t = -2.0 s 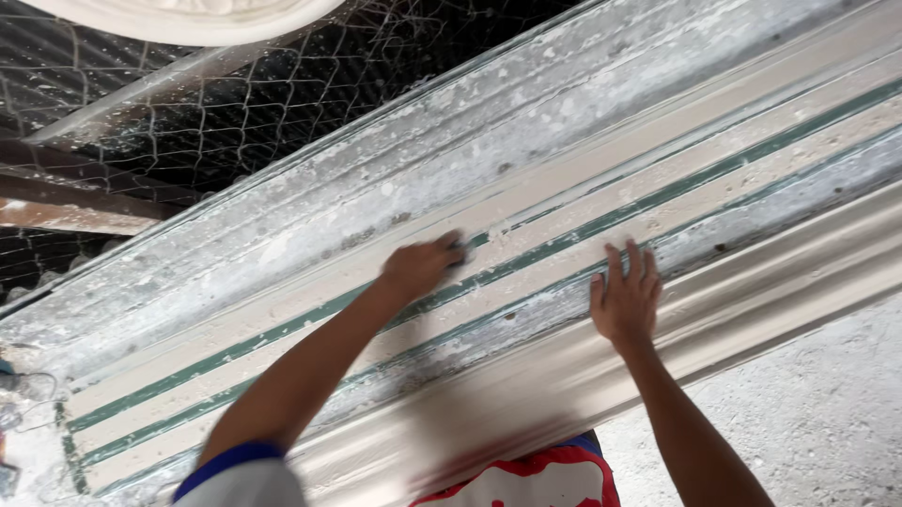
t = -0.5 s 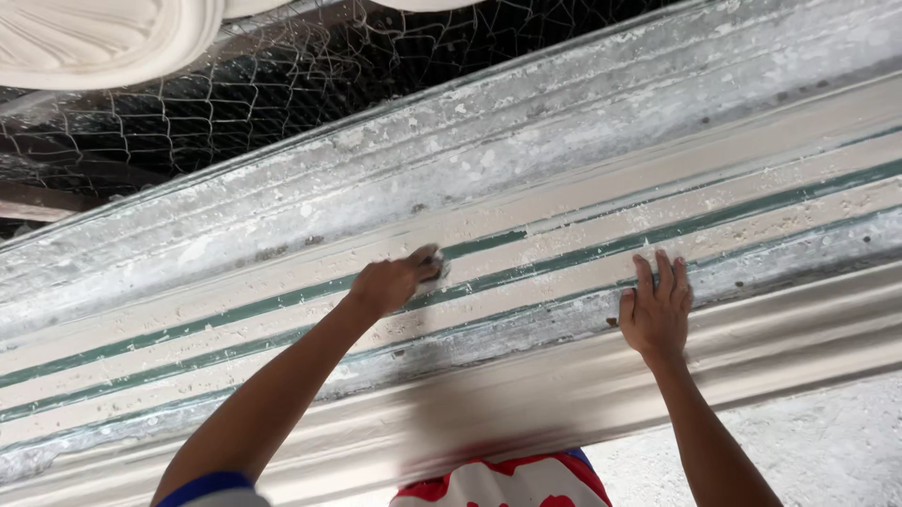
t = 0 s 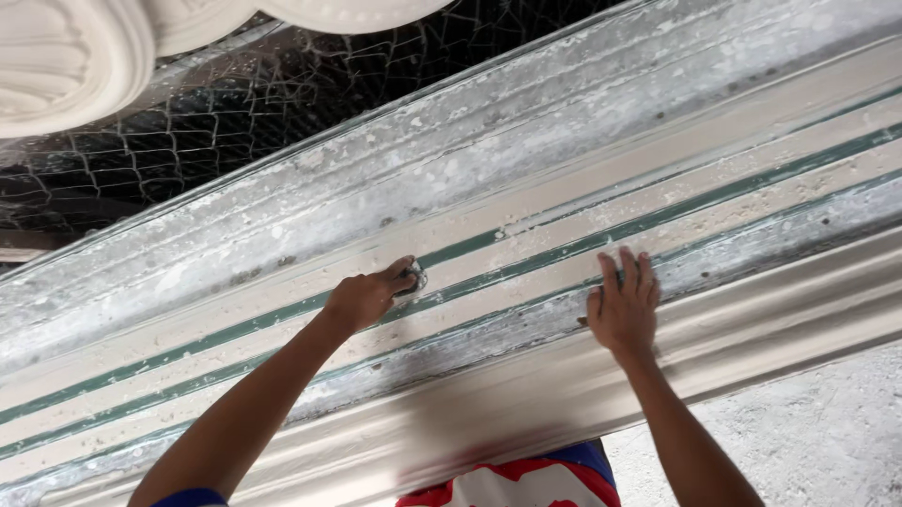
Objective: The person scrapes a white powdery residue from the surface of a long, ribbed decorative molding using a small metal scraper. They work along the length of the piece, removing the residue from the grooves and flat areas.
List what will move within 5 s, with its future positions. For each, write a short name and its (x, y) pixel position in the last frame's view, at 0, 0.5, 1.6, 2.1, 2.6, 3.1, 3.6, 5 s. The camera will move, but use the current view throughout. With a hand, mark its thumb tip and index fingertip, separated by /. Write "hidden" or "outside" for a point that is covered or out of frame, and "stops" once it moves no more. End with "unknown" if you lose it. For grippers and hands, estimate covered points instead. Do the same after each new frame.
small metal scraper with purple and yellow handle: (407, 280) (514, 225) (524, 224) (532, 222) (572, 201) (592, 203) (598, 207) (624, 180)
left hand: (401, 292)/(429, 273) (499, 246)/(527, 226) (515, 237)/(538, 224) (517, 236)/(541, 226) (574, 218)/(587, 188) (578, 227)/(606, 208) (580, 224)/(615, 202) (610, 192)/(635, 182)
right hand: (598, 289)/(604, 256) (666, 263)/(669, 231) (735, 226)/(745, 199) (730, 231)/(740, 202) (741, 217)/(746, 186) (832, 183)/(833, 154) (850, 161)/(852, 133) (853, 168)/(862, 135)

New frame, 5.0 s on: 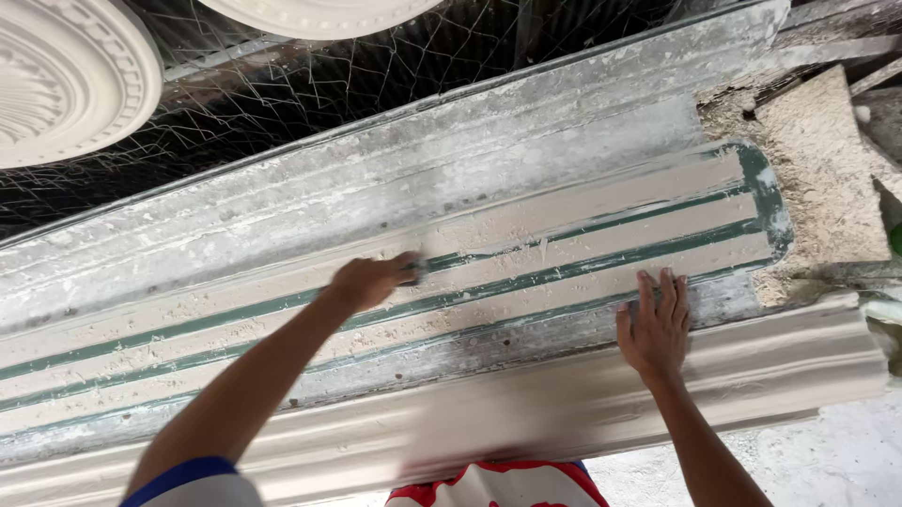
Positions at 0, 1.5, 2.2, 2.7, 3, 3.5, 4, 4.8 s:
small metal scraper with purple and yellow handle: (409, 269) (485, 260) (427, 273) (485, 263) (526, 250) (515, 245) (542, 239) (532, 246)
left hand: (391, 279)/(421, 272) (465, 273)/(490, 268) (406, 290)/(436, 278) (465, 278)/(493, 275) (507, 256)/(531, 251) (491, 261)/(517, 257) (530, 257)/(551, 247) (515, 260)/(549, 254)
right hand: (623, 305)/(642, 273) (619, 313)/(641, 283) (620, 318)/(641, 291) (637, 317)/(658, 289) (638, 315)/(659, 287) (736, 284)/(752, 253) (745, 280)/(762, 247) (755, 279)/(781, 249)

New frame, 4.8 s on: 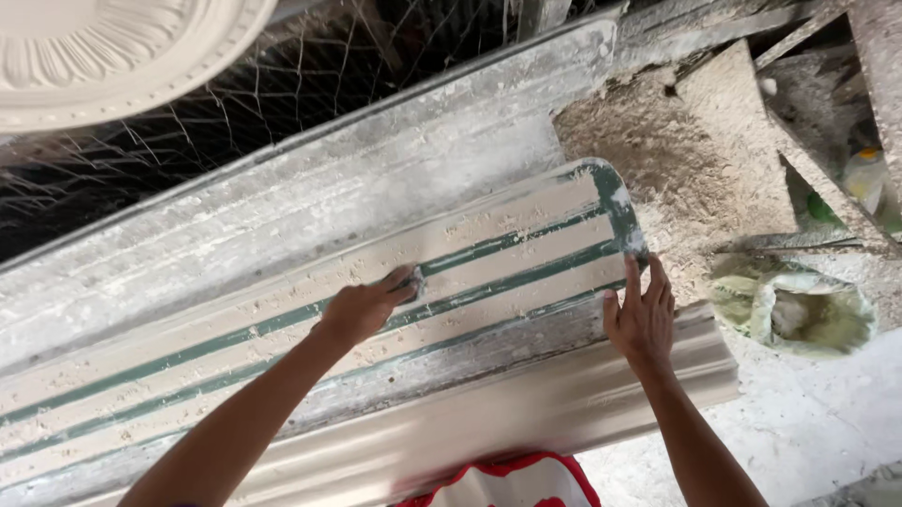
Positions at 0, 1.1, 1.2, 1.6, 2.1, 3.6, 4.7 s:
small metal scraper with purple and yellow handle: (407, 284) (493, 246) (541, 231) (519, 237) (552, 225) (379, 490) outside
left hand: (391, 301)/(425, 290) (476, 262)/(497, 257) (516, 243)/(529, 238) (510, 254)/(526, 251) (547, 244)/(556, 230) outside/(375, 498) outside
right hand: (613, 292)/(633, 260) (617, 291)/(638, 257) (615, 288)/(638, 255) (622, 291)/(644, 256) (619, 290)/(643, 255) (569, 333)/(579, 307) outside

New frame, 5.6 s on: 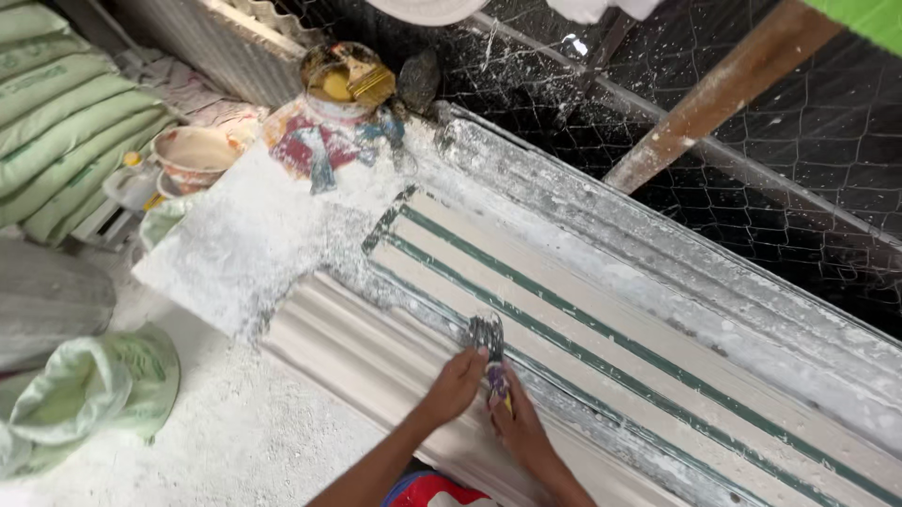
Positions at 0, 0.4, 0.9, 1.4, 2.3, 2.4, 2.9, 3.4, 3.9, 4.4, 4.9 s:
small metal scraper with purple and yellow handle: (490, 352) (486, 226) (480, 204) (475, 208) (482, 213) (481, 211) (472, 209) (468, 195) (459, 186) (466, 198) (451, 200)
left hand: (482, 347)/(492, 353) (474, 242)/(474, 213) (472, 218)/(471, 195) (471, 220)/(471, 199) (460, 218)/(461, 194) (461, 219)/(462, 196) (463, 225)/(464, 200) (461, 222)/(478, 187) (426, 193)/(457, 202) (434, 192)/(467, 211) (424, 201)/(454, 219)
right hand: (494, 399)/(505, 364) (490, 246)/(498, 227) (489, 216)/(493, 204) (485, 223)/(490, 209) (483, 218)/(486, 201) (481, 219)/(484, 201) (478, 224)/(481, 206) (472, 292)/(485, 265) (613, 374)/(633, 364) stops

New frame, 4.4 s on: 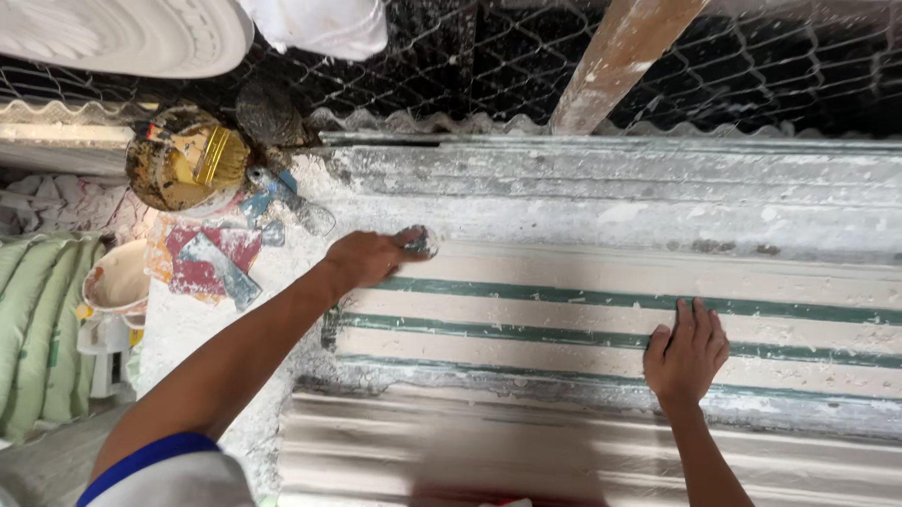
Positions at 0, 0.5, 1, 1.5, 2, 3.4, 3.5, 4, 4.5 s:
small metal scraper with purple and yellow handle: (416, 245) (403, 253) (398, 249) (354, 260) (363, 237) (434, 240) (514, 246) (561, 250) (584, 250)
left hand: (381, 261)/(425, 257) (378, 274)/(418, 269) (381, 272)/(418, 269) (340, 270)/(382, 269) (352, 256)/(389, 255) (417, 252)/(460, 259) (506, 266)/(508, 250) (551, 266)/(572, 274) (576, 265)/(584, 253)

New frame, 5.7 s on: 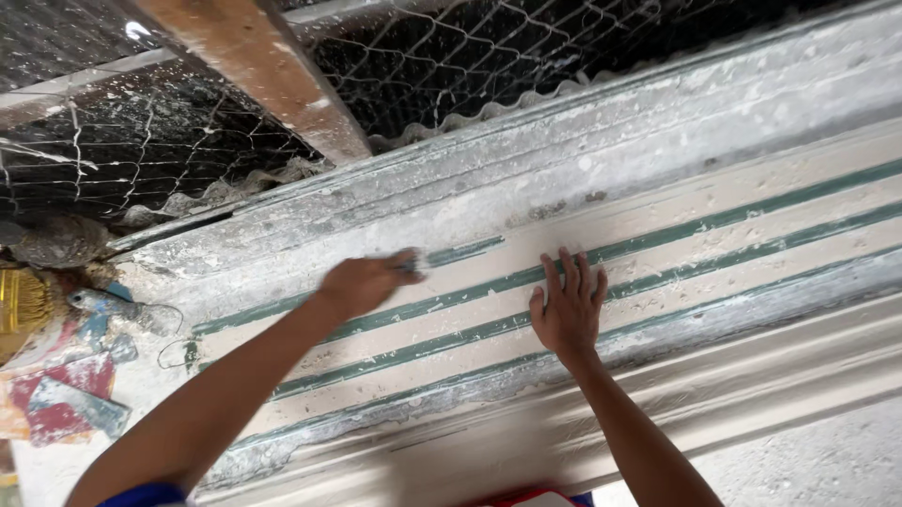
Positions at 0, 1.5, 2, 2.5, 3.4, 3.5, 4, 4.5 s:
small metal scraper with purple and yellow handle: (410, 265) (486, 247) (526, 231) (524, 221) (537, 225) (537, 224) (542, 220) (566, 212)
left hand: (397, 283)/(430, 280) (483, 272)/(516, 251) (519, 252)/(546, 240) (512, 245)/(540, 234) (519, 249)/(551, 238) (528, 245)/(559, 232) (530, 242)/(556, 231) (557, 234)/(583, 224)
right hand: (538, 288)/(546, 256) (737, 200)/(742, 175) (735, 202)/(742, 178) (734, 203)/(739, 177) (729, 203)/(735, 178) (726, 207)/(733, 180) (729, 203)/(736, 177) (731, 203)/(741, 177)

